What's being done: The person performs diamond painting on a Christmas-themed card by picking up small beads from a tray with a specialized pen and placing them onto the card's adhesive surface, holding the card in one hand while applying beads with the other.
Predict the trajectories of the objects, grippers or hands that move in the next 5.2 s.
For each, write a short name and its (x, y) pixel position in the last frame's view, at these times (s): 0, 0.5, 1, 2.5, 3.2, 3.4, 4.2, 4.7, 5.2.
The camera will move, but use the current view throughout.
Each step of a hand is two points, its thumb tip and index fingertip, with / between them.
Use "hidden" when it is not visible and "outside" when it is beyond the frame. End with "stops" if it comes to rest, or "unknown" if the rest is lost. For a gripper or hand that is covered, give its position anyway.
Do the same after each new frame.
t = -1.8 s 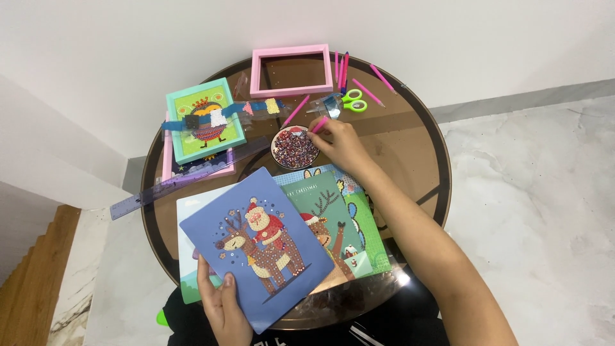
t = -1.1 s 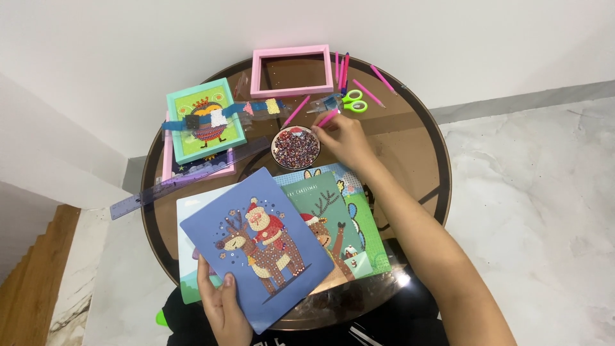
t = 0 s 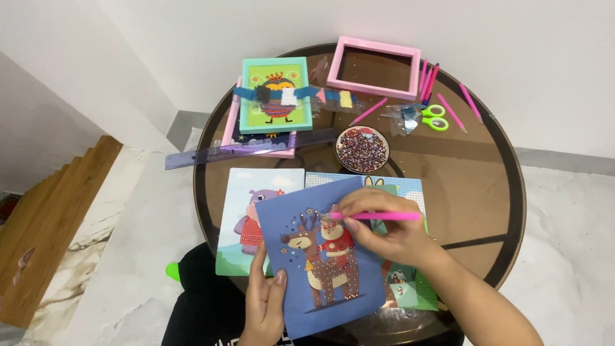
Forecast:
pink diamond painting pen: (372, 216) (360, 239) (359, 241) (356, 244) stops
right hand: (345, 227)/(347, 214) (334, 241)/(332, 233) (331, 242)/(330, 233) (331, 245)/(329, 235) (332, 246)/(328, 236) stops

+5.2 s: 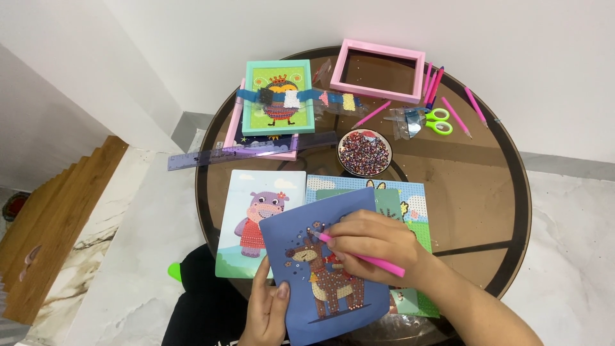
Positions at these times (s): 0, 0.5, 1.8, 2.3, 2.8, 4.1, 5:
blue Santa and reindeer card: (325, 266) (325, 267) (325, 269) (325, 270) (325, 269) (306, 254) (304, 249)
pink diamond painting pen: (359, 253) (360, 255) (382, 250) (380, 250) (379, 251) (413, 138) (397, 144)
left hand: (285, 290)/(274, 254) (286, 291)/(274, 254) (284, 294)/(272, 259) (285, 295)/(274, 258) (283, 295)/(272, 260) (272, 280)/(254, 246) (270, 280)/(249, 247)
right hand: (338, 253)/(332, 243) (337, 252)/(332, 244) (352, 251)/(351, 243) (352, 250)/(349, 241) (351, 249)/(348, 242) (396, 150)/(400, 141) (387, 151)/(384, 141)

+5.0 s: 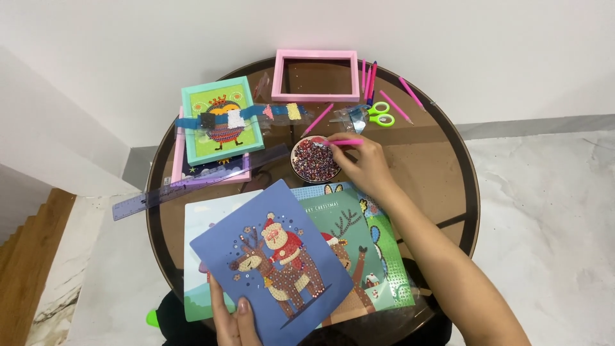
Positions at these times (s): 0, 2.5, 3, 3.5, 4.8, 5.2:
pink diamond painting pen: (341, 142) (330, 143) (328, 144) (331, 142) (296, 210) (295, 211)
right hand: (334, 151)/(329, 141) (330, 147)/(326, 140) (329, 150)/(324, 141) (333, 148)/(329, 137) (304, 210)/(300, 212) (305, 211)/(299, 213)

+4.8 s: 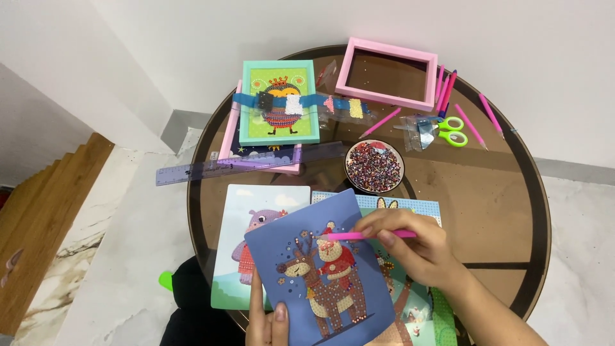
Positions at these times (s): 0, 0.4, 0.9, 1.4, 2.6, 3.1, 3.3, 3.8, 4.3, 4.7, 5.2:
blue Santa and reindeer card: (320, 277) (320, 277) (319, 277) (318, 277) (318, 277) (318, 280) (318, 282) (319, 282) (318, 282) (316, 282) (294, 273)
pink diamond painting pen: (367, 235) (365, 235) (365, 236) (366, 236) (366, 237) (367, 240) (366, 241) (363, 245) (361, 244) (361, 241) (459, 143)
left hand: (278, 308)/(254, 271) (278, 308)/(256, 271) (278, 308)/(257, 270) (276, 309)/(256, 269) (277, 311)/(257, 270) (276, 312)/(257, 271) (276, 312)/(257, 271) (277, 314)/(257, 270) (278, 313)/(258, 269) (276, 311)/(254, 269) (254, 311)/(229, 277)
right hand: (378, 237)/(372, 238) (377, 239)/(370, 239) (375, 239)/(368, 239) (377, 239)/(368, 238) (375, 242)/(368, 242) (375, 245)/(366, 245) (376, 246)/(366, 245) (374, 249)/(366, 249) (367, 253)/(361, 251) (367, 247)/(360, 245) (462, 157)/(460, 141)

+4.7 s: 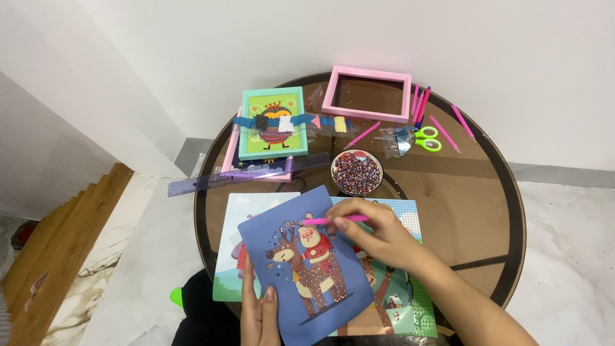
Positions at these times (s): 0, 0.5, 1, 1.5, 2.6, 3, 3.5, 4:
blue Santa and reindeer card: (306, 267) (285, 258) stops
pink diamond painting pen: (333, 220) (410, 137) (363, 164) (361, 162) (370, 160) (359, 160) (371, 152) (392, 138)
left hand: (270, 291)/(251, 258) (250, 288)/(229, 262) (253, 289)/(230, 263) stops
right hand: (339, 224)/(334, 224) (413, 148)/(412, 135) (367, 169)/(359, 159) (366, 168)/(359, 160) (373, 160)/(366, 157) (368, 164)/(357, 159) (384, 152)/(371, 149) (417, 140)/(402, 135)

